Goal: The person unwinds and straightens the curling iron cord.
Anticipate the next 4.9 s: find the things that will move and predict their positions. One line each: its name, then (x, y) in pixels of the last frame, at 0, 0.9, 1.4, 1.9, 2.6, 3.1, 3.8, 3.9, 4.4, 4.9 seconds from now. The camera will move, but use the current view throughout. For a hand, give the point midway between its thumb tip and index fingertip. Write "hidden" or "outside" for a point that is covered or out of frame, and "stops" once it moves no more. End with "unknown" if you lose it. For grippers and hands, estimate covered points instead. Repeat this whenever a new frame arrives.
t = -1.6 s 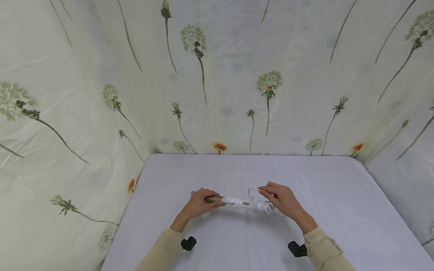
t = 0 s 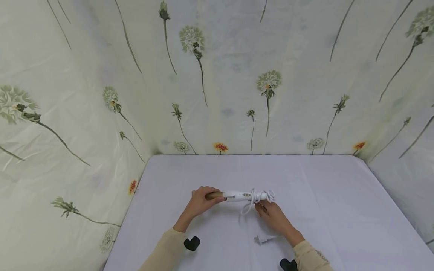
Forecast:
white and gold curling iron with cord: (236, 196) (236, 194) (236, 195) (235, 198) (236, 202) stops
left hand: (231, 194) (231, 194) (230, 194) (230, 196) (231, 200) stops
right hand: (261, 203) (260, 215) (263, 208) (265, 197) (269, 191) (269, 190) (270, 190) (269, 192) (268, 195) (266, 198)

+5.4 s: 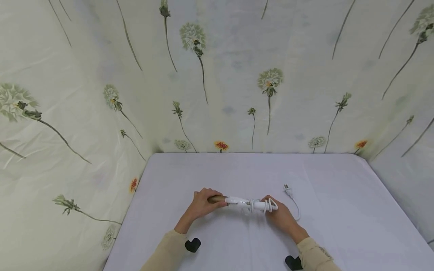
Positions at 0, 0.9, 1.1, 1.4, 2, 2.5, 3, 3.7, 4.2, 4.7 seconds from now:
white and gold curling iron with cord: (238, 202) (238, 195) (238, 196) (237, 196) (237, 195) (235, 192) (235, 196) (237, 201) (236, 204) (238, 209)
right hand: (268, 203) (265, 211) (264, 213) (264, 216) (264, 217) (266, 215) (270, 204) (273, 190) stops

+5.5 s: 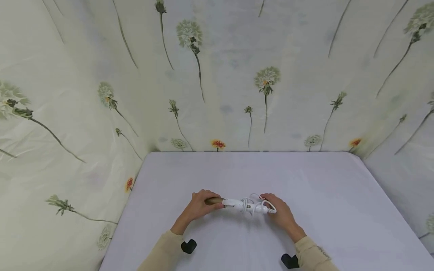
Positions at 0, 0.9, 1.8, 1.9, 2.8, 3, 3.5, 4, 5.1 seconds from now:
white and gold curling iron with cord: (235, 203) (237, 192) (237, 190) (237, 191) (234, 184) (235, 185) (235, 187) (235, 191) (234, 193)
left hand: (230, 201) (233, 191) (231, 189) (231, 189) (229, 185) (229, 186) (230, 187) (231, 190) (229, 191)
right hand: (268, 197) (262, 210) (253, 220) (254, 218) (259, 208) (259, 210) (258, 202) (261, 191) (266, 178)

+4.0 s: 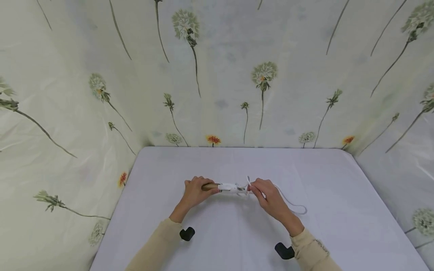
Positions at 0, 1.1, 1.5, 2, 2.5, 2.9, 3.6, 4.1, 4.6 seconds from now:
right hand: (256, 188) (262, 175) (262, 177) (265, 186) (259, 195) (256, 201) (251, 213) (252, 206) (255, 197)

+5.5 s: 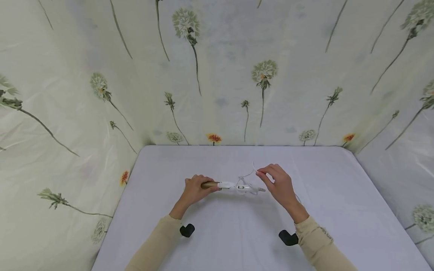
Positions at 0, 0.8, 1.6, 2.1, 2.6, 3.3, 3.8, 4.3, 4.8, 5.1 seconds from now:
white and gold curling iron with cord: (231, 186) (230, 189) (230, 186) (230, 184) (229, 180) stops
right hand: (264, 173) (266, 175) (268, 177) (263, 184) (251, 195) (255, 199) (259, 207) (260, 207) (266, 198) (269, 191)

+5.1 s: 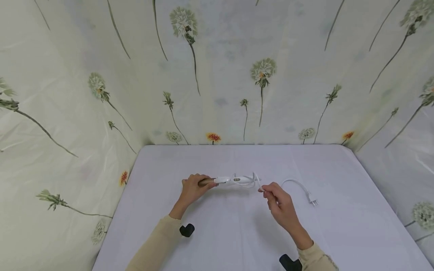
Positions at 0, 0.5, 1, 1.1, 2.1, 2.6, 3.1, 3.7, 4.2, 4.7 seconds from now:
white and gold curling iron with cord: (227, 180) (228, 182) (229, 187) (228, 187) (230, 193) (230, 190) (229, 186) (228, 183) stops
left hand: (222, 181) (223, 182) (224, 185) (224, 185) (225, 189) (225, 188) (224, 185) (224, 182) stops
right hand: (269, 190) (269, 178) (270, 174) (270, 174) (272, 178) (268, 183) (265, 193) (259, 197) (254, 195) (255, 197)

